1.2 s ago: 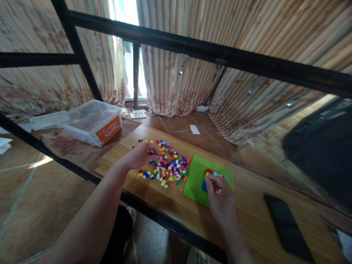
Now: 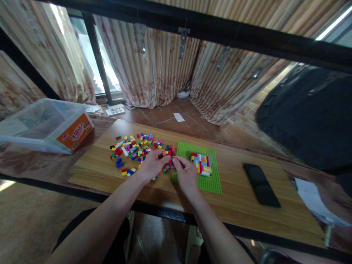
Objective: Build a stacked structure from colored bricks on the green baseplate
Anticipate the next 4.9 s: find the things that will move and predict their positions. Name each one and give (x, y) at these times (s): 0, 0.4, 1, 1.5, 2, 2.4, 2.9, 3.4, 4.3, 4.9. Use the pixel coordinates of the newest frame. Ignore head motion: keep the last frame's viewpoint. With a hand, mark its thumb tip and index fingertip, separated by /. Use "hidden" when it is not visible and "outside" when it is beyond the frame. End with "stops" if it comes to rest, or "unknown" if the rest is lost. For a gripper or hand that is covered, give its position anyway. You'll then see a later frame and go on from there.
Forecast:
long red brick: (171, 158) (163, 155) (167, 158) (165, 156) (168, 158) (170, 159) (169, 161) (168, 158) (165, 162) (171, 160)
left hand: (171, 157)/(169, 160) (164, 155)/(163, 156) (169, 158)/(164, 158) (165, 156)/(163, 158) (169, 159)/(165, 162) (171, 156)/(168, 164) (171, 157)/(169, 166) (166, 152)/(165, 161) (161, 151)/(161, 155) (165, 154)/(168, 151)
right hand: (174, 159)/(170, 158) (169, 162)/(166, 159) (170, 161)/(168, 160) (169, 167)/(164, 165) (170, 163)/(168, 160) (169, 163)/(169, 162) (168, 166)/(170, 165) (166, 163)/(167, 164) (164, 165)/(166, 164) (170, 165)/(171, 164)

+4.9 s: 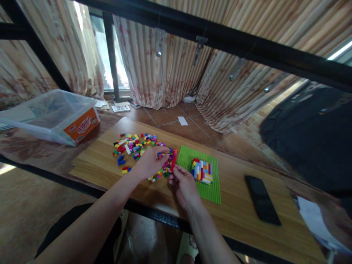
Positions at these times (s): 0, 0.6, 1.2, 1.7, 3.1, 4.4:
long red brick: (173, 164) (178, 165) (192, 171) (194, 170) (194, 168) hidden
left hand: (168, 157)/(171, 153) (176, 173)/(181, 159) (191, 179)/(196, 166) (192, 177)/(196, 167) (195, 173)/(198, 171) (194, 175)/(196, 177)
right hand: (172, 168)/(173, 167) (178, 169)/(178, 169) (218, 166)/(212, 166) (217, 168)/(212, 166) (207, 173)/(208, 165) (204, 176)/(194, 167)

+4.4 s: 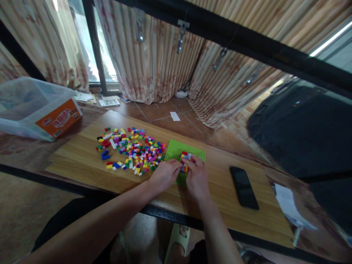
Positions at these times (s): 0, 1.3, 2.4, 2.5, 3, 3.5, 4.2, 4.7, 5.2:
green baseplate with brick structure: (185, 163) (185, 163) (185, 163) (185, 163) (185, 163) (186, 163) (197, 171) (191, 171) (190, 171)
long red brick: hidden hidden hidden hidden (182, 162) (181, 161) (198, 173) (192, 172) (193, 174)
small yellow brick: hidden hidden (174, 157) (174, 157) hidden hidden hidden (182, 163) (188, 163)
left hand: (181, 168)/(183, 170) (176, 167)/(183, 166) (174, 181)/(183, 168) (174, 179)/(183, 167) (173, 158)/(177, 153) (174, 158)/(175, 159) (170, 156)/(172, 158) (182, 166)/(184, 166) (188, 168)/(188, 166)
right hand: (191, 168)/(182, 160) (183, 167)/(181, 161) (183, 168)/(180, 162) (183, 168)/(181, 162) (196, 163)/(194, 158) (179, 168)/(190, 153) (206, 179)/(203, 156) (190, 173)/(189, 155) (187, 170)/(184, 169)

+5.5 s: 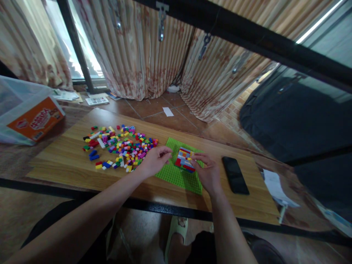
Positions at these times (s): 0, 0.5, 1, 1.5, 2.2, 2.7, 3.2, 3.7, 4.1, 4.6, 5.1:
green baseplate with brick structure: (182, 165) (182, 165) (182, 165) (182, 165) (182, 165) (183, 165) (185, 165) (185, 171) (185, 172) (188, 174) (189, 172)
long red brick: (186, 168) hidden hidden hidden hidden (189, 167) (190, 169) (194, 169) (198, 170) (200, 170) hidden
small yellow brick: (189, 158) (183, 163) hidden hidden hidden hidden hidden hidden hidden hidden hidden
left hand: (172, 156)/(174, 155) (173, 162)/(176, 163) (174, 167)/(182, 164) (178, 165)/(180, 158) (179, 165)/(179, 158) (178, 165)/(178, 155) (179, 172)/(181, 159) (191, 210)/(195, 183) (176, 174)/(181, 167) (180, 173)/(183, 157) (177, 177)/(182, 164)
right hand: (190, 161)/(189, 160) (184, 166)/(182, 166) (184, 165)/(183, 165) (185, 163)/(184, 164) (185, 164)/(183, 164) (203, 154)/(198, 151) (194, 157)/(194, 151) (197, 155)/(195, 149) (211, 154)/(208, 150) (205, 160)/(200, 165) (198, 158)/(194, 160)

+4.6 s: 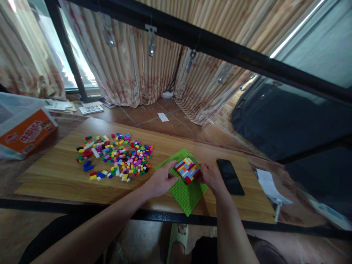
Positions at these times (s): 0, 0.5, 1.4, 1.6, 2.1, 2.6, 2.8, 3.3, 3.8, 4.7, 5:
green baseplate with brick structure: (184, 179) (185, 177) (172, 177) stops
long white brick: hidden hidden hidden (117, 172) (117, 172) (117, 172) (117, 172) (119, 170) (132, 162) (175, 155) (171, 158)
left hand: (177, 179)/(178, 162) (174, 183)/(178, 170) (145, 163)/(150, 166) (118, 165)/(125, 163) (115, 166)/(118, 162) (110, 168)/(118, 169) (109, 173)/(123, 174) (112, 169)/(122, 170) (130, 163)/(131, 167) (161, 161)/(164, 156) (165, 165)/(170, 162)
right hand: (200, 164)/(196, 169) (194, 162)/(190, 165) (183, 163)/(183, 163) (183, 163)/(184, 163) (183, 163)/(184, 163) (183, 163)/(183, 163) (183, 163)/(183, 163) (183, 163)/(183, 163) (185, 156)/(184, 155) (181, 157)/(178, 157) (176, 158)/(172, 160)

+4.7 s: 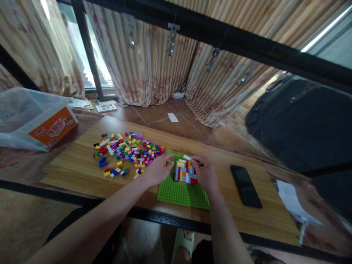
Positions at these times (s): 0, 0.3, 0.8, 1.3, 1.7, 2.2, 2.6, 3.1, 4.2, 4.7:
left hand: (172, 162)/(175, 157) (176, 167)/(181, 164) (176, 169)/(182, 163) (177, 171)/(182, 163) (177, 172)/(178, 158) (174, 170)/(180, 158) (173, 171)/(180, 159) (177, 175)/(179, 154) (132, 144)/(137, 143) (108, 156)/(100, 156)
right hand: (193, 160)/(189, 160) (187, 161)/(183, 162) (187, 161)/(183, 162) (187, 161)/(182, 162) (186, 162)/(182, 161) (188, 158)/(185, 166) (187, 159)/(184, 165) (193, 156)/(188, 161) (197, 159)/(193, 162) (192, 160)/(192, 162)

